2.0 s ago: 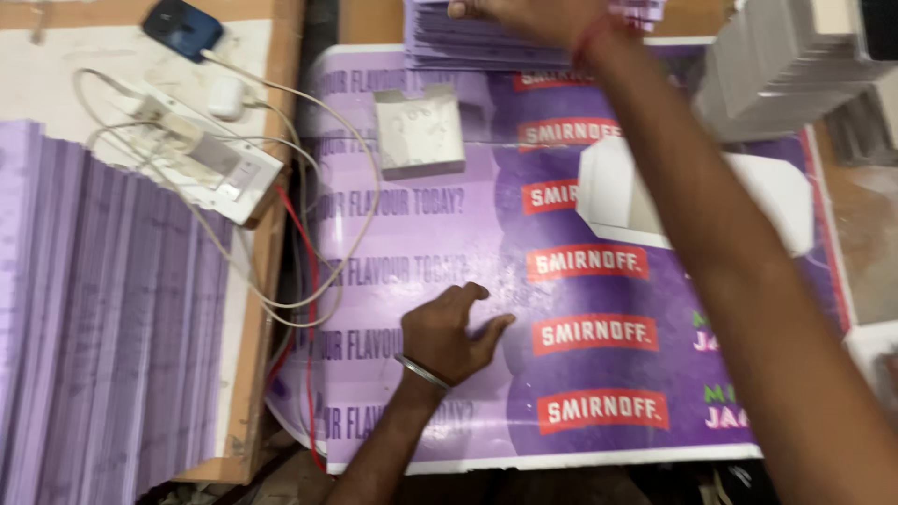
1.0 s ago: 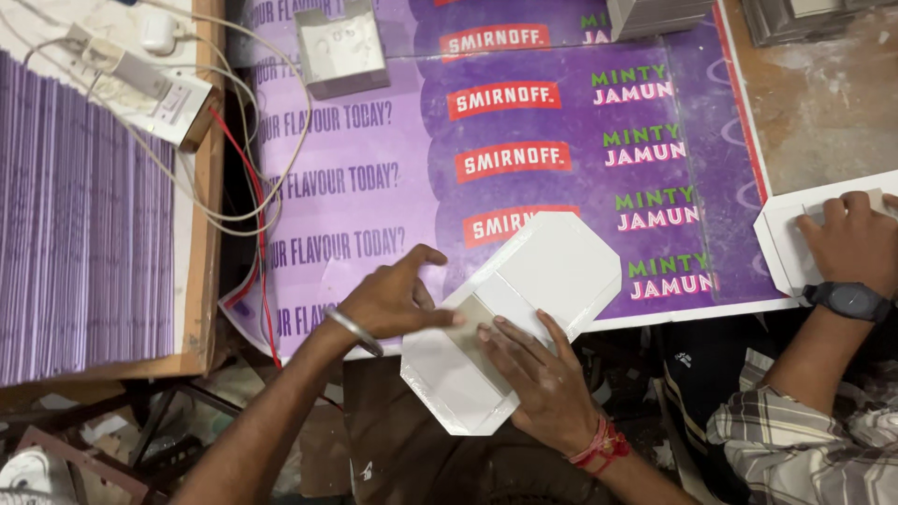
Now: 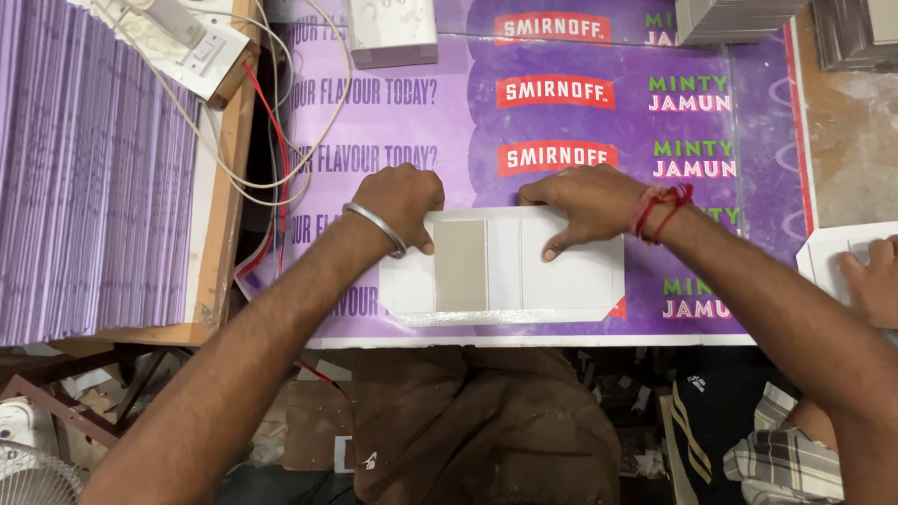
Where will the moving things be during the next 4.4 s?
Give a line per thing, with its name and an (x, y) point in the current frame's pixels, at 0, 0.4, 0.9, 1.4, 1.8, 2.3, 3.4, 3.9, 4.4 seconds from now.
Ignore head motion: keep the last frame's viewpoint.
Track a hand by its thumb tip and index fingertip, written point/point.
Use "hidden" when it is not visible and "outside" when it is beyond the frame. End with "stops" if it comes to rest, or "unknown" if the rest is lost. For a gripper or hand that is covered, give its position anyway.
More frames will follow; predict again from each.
white box-cover card with purple edges and wide tan strip: (502, 267) (510, 276) (509, 283) (514, 273) (523, 168) (494, 267) (475, 267) (472, 284) (480, 294)
left hand: (426, 251)/(430, 216) (432, 260)/(431, 223) (535, 290)/(457, 223) (477, 364)/(473, 355) (473, 330)/(396, 258) (412, 270)/(414, 234) (537, 277)/(484, 204) (536, 299)/(460, 227) (477, 277)/(430, 225)
right hand: (549, 264)/(536, 219) (553, 262)/(542, 224) (556, 269)/(538, 236) (529, 288)/(527, 210) (538, 248)/(538, 206) (574, 218)/(545, 161) (537, 257)/(520, 233) (526, 262)/(511, 244) (476, 284)/(473, 213)

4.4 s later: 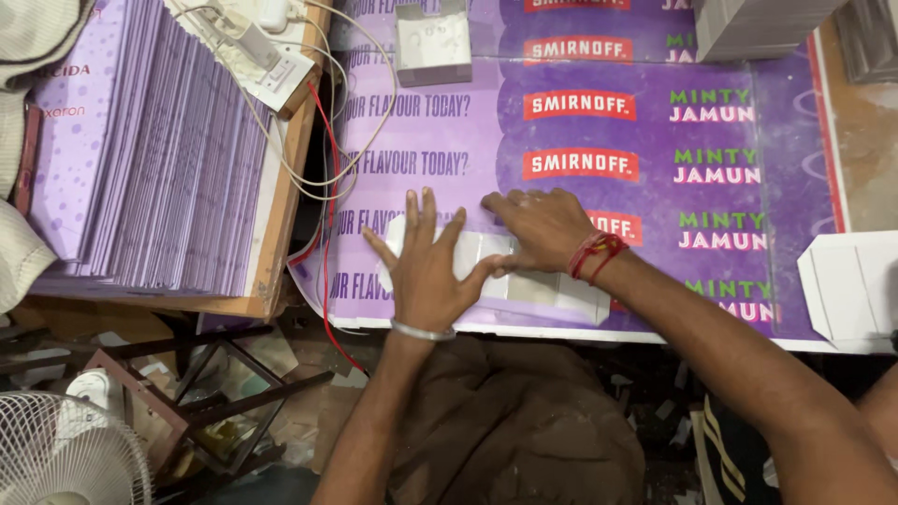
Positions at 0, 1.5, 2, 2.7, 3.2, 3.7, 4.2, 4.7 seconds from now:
white box-cover card with purple edges and wide tan strip: (498, 274) (511, 270) (501, 270) (518, 290) (535, 290) (525, 293) (506, 285) (505, 297)
left hand: (497, 261)/(456, 214) (431, 214)/(409, 175) (438, 205)/(416, 162) (453, 213)/(455, 171) (503, 233)/(485, 197) (486, 234)/(486, 200) (540, 244)/(506, 184) (473, 343)/(440, 323)
right hand: (497, 270)/(496, 205) (508, 187)/(505, 168) (516, 199)/(514, 173) (520, 204)/(521, 185) (536, 217)/(551, 180) (524, 225)/(530, 202) (520, 214)/(535, 211) (517, 226)/(546, 193)

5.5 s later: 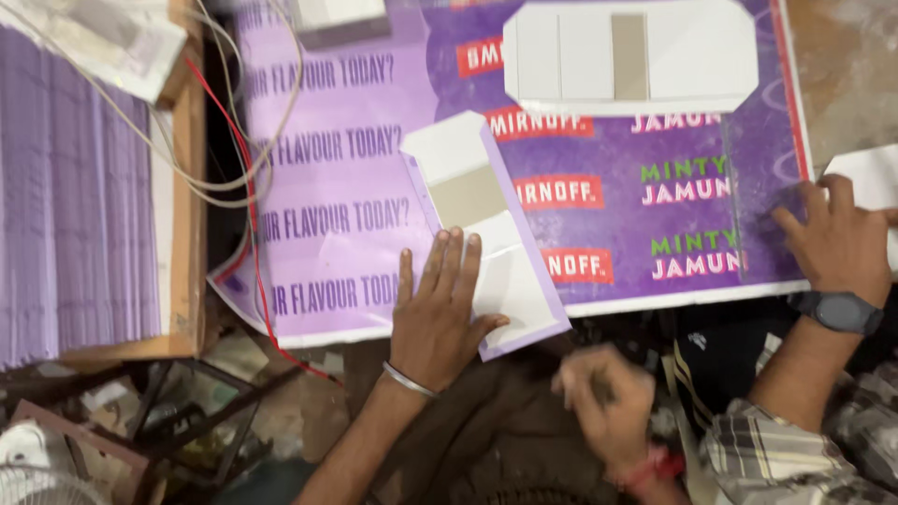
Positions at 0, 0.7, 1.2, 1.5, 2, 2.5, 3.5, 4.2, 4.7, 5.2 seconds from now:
white box-cover card with purple edges and wide tan strip: (484, 236) (496, 261) (495, 253) (501, 252) (500, 268) (513, 262) (510, 278) (584, 56) hidden hidden
left hand: (509, 328)/(474, 242) (414, 163)/(392, 165) (422, 196)/(386, 145) (422, 197)/(416, 139) (452, 209)/(415, 169) (447, 207)/(443, 170) (501, 370)/(470, 322) (433, 227)/(401, 178) (470, 204)/(445, 157) (464, 197)/(443, 154)
right hand: (566, 363)/(565, 370) (479, 199)/(490, 169) (475, 198)/(500, 143) (480, 200)/(507, 143) (475, 213)/(500, 133) (492, 185)/(491, 155) (498, 208)/(492, 187) (613, 89)/(613, 92) outside outside

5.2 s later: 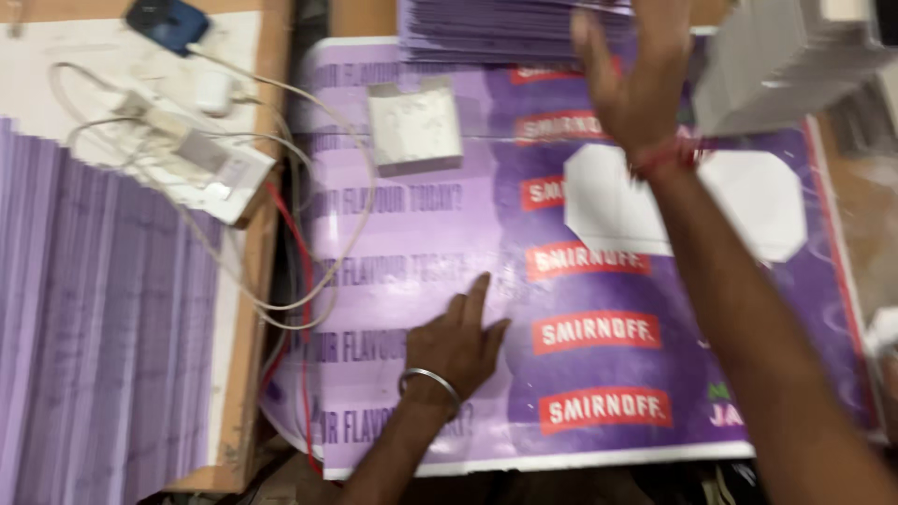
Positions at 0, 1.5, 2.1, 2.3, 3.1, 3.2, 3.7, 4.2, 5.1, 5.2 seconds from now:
white box-cover card with purple edges and narrow tan strip: (685, 203) (533, 348) (537, 368) (539, 369) (531, 373) (532, 375) (530, 397) (568, 353) (518, 371) (516, 365)
left hand: (506, 323)/(483, 275) (464, 369)/(460, 337) (483, 380)/(473, 349) (504, 377)/(490, 330) (581, 413)/(514, 341) (546, 411)/(469, 348) outside (525, 481)/(505, 447) (501, 403)/(480, 360) (522, 417)/(474, 364)
right hand: (594, 65)/(613, 38) (581, 375)/(575, 322) (566, 367)/(566, 322) (559, 384)/(563, 317) (563, 393)/(558, 355) (565, 394)/(560, 355) (529, 436)/(514, 361) (621, 426)/(612, 378) (565, 381)/(553, 345) (568, 379)/(554, 346)

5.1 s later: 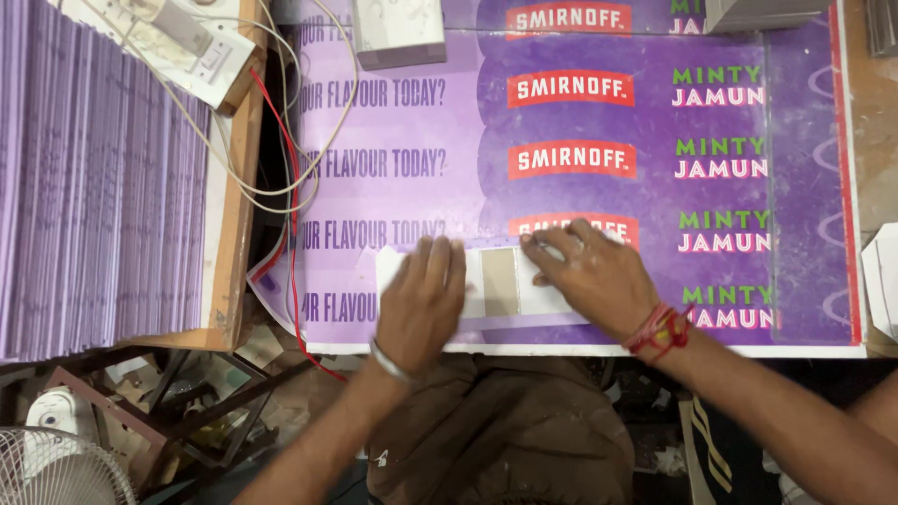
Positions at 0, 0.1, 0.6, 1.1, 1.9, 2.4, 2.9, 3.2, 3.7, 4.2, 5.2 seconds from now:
white box-cover card with purple edges and narrow tan strip: (500, 283) (498, 277) (502, 285) (483, 299) (495, 325) (489, 320) (489, 316) (502, 308) (492, 315) (493, 314) (482, 278)
left hand: (470, 289)/(452, 246) (487, 301)/(446, 246) (487, 292)/(423, 244) (489, 354)/(460, 289) (426, 264)/(373, 196) (424, 252)/(388, 185) (443, 266)/(380, 214) (467, 256)/(422, 212) (457, 251)/(443, 217) (476, 242)/(459, 211) (392, 308)/(366, 267)
right hand: (535, 276)/(526, 241) (537, 274)/(527, 240) (537, 280)/(528, 246) (509, 313)/(512, 267) (505, 232)/(515, 205) (502, 229)/(506, 198) (488, 240)/(500, 205) (487, 253)/(507, 184) (502, 241)/(512, 200) (496, 224)/(506, 217) (596, 263)/(585, 252)

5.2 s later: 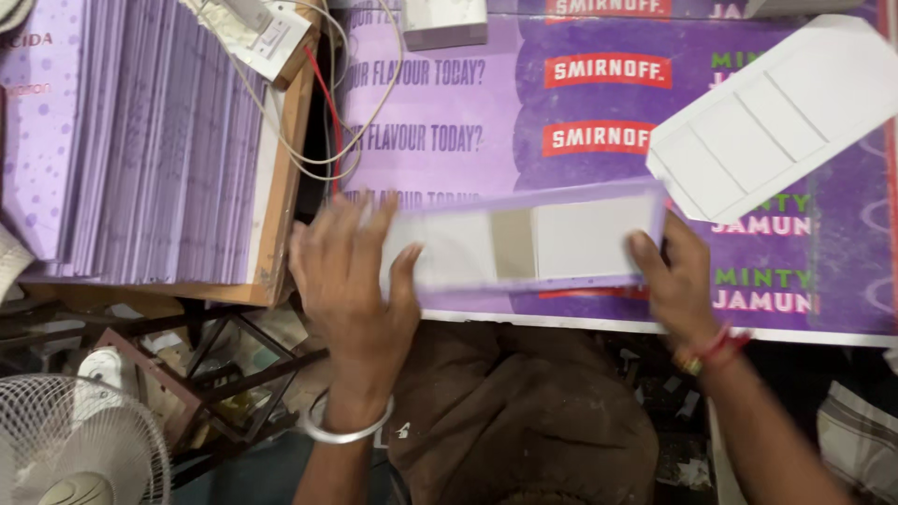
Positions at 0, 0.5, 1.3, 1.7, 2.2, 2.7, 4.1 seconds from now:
white box-cover card with purple edges and narrow tan strip: (516, 244) (553, 283) (553, 279) (548, 276) (549, 277) (555, 294) (558, 308)
left hand: (431, 265)/(411, 219) (539, 314)/(518, 244) (527, 261)/(506, 244) (517, 211)/(487, 186) (522, 212)/(492, 181) (512, 210)/(488, 177) (497, 280)/(477, 262)
right hand: (628, 237)/(617, 230) (542, 426)/(535, 414) (555, 225)/(558, 203) (543, 227)/(585, 175) (542, 236)/(587, 173) (532, 252)/(573, 178) (541, 220)/(556, 210)

